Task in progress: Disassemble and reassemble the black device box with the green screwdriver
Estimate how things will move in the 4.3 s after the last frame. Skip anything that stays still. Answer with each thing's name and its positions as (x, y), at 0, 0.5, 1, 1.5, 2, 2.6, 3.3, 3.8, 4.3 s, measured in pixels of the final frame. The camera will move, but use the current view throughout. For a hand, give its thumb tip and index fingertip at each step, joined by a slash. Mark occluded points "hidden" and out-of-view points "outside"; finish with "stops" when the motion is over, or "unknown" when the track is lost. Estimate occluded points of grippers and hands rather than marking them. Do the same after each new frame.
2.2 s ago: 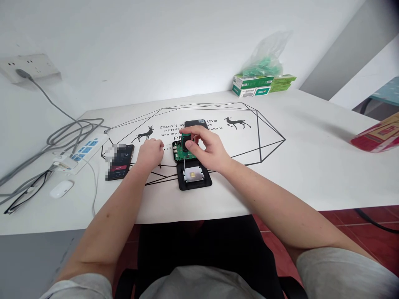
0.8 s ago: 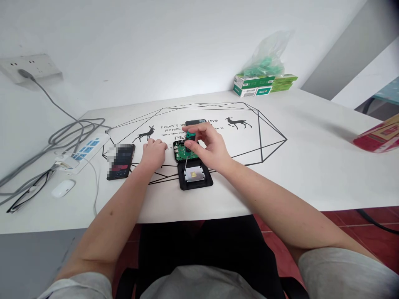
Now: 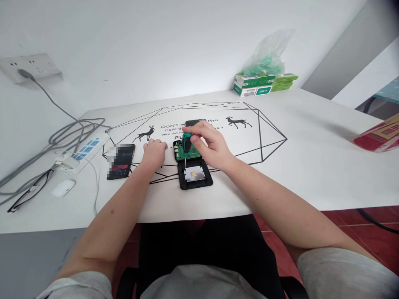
green and black screwdriver: (186, 145) (188, 146) (185, 148) (185, 147) (184, 148) (183, 148) (197, 132) stops
left hand: (162, 148)/(167, 149) (163, 147)/(167, 149) (163, 147)/(166, 150) (174, 142)/(175, 147) (180, 149)/(177, 152) (181, 153)/(176, 156) (182, 155)/(182, 158) stops
right hand: (192, 137)/(180, 131) (183, 145)/(187, 137) (181, 148)/(177, 137) (187, 142)/(182, 134) (186, 145)/(182, 137) (185, 146)/(179, 135) (202, 126)/(206, 109) (205, 125)/(207, 106) (205, 128)/(207, 106)

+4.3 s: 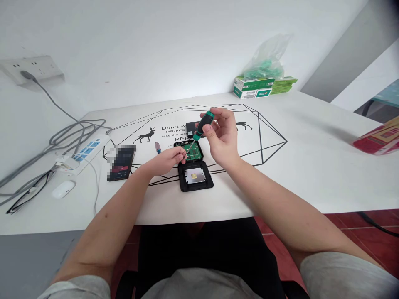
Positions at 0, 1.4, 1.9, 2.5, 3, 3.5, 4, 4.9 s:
green and black screwdriver: (199, 131) (183, 158) (184, 163) (187, 158) (187, 162) (186, 160) (188, 157) (187, 160)
left hand: (182, 157)/(183, 161) (186, 183)/(190, 183) (185, 181)/(191, 179) (179, 152)/(180, 151) (165, 149)/(169, 148) (161, 148)/(165, 147) (169, 152)/(171, 151) (169, 150)/(172, 151)
right hand: (206, 130)/(207, 108) (183, 158)/(174, 147) (189, 155)/(174, 151) (181, 163)/(189, 153) (185, 158)/(178, 152) (191, 149)/(179, 147) (181, 159)/(189, 149) (193, 149)/(176, 146)

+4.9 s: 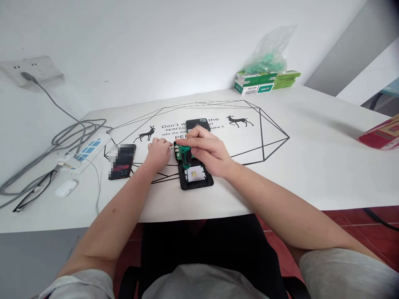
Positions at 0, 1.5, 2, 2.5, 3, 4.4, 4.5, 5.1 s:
green and black screwdriver: (186, 159) (187, 158) (184, 159) (183, 159) (182, 153) (195, 132) stops
right hand: (192, 148)/(174, 144) (179, 159)/(185, 147) (178, 159)/(181, 150) (183, 156)/(182, 149) (180, 157)/(176, 141) (192, 133)/(196, 115) (193, 133)/(196, 115) (193, 134)/(200, 116)

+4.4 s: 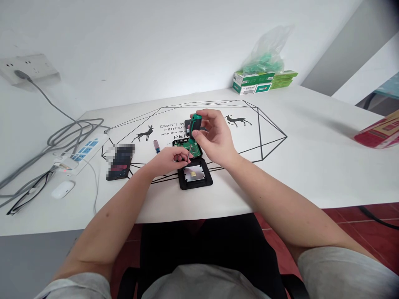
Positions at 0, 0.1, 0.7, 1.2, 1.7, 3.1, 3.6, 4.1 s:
green and black screwdriver: (194, 132) (194, 132) (196, 131) (198, 144) (198, 146) stops
left hand: (186, 163)/(191, 160) (187, 164)/(191, 160) (191, 166)/(190, 161) (183, 154)/(185, 153) (184, 156)/(186, 158) stops
right hand: (191, 133)/(195, 115) (192, 133)/(195, 115) (192, 133)/(199, 115) (190, 148)/(192, 137) (191, 148)/(193, 139) (195, 143)/(192, 138) (195, 143)/(193, 139) (191, 148)/(194, 141)

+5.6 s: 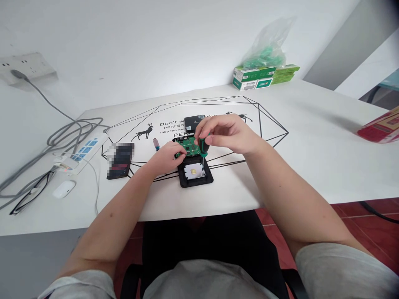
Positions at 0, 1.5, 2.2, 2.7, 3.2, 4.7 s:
green and black screwdriver: (203, 149) (202, 149) (204, 146) (204, 146) (204, 146) (206, 137)
left hand: (184, 155)/(186, 158) (186, 187)/(187, 165) (187, 192)/(190, 171) (187, 192)/(190, 173) (187, 192)/(189, 173) (187, 187)/(187, 175)
right hand: (203, 143)/(201, 140) (202, 140)/(199, 135) (208, 131)/(198, 133) (194, 142)/(210, 133) (203, 142)/(205, 134) (203, 125)/(209, 119)

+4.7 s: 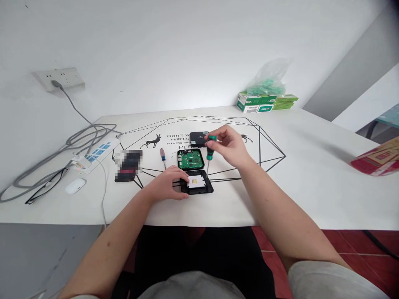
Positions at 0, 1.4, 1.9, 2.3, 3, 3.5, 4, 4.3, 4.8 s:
green and black screwdriver: (209, 153) hidden hidden (219, 152) stops
black device cover with metal plate and label: (196, 182) (190, 157) (191, 158) stops
left hand: (188, 196)/(189, 185) (186, 168)/(180, 153) (186, 169)/(182, 156) (184, 165)/(182, 157) (182, 164)/(182, 160) (189, 169)/(186, 153) (191, 173)/(188, 155) (190, 174)/(189, 152) (190, 173)/(188, 151)
right hand: (207, 142)/(214, 137) (196, 156)/(201, 155) (199, 156)/(202, 157) (195, 156)/(196, 148) (193, 156)/(192, 152) (190, 168)/(191, 151) (195, 172)/(190, 152) stops

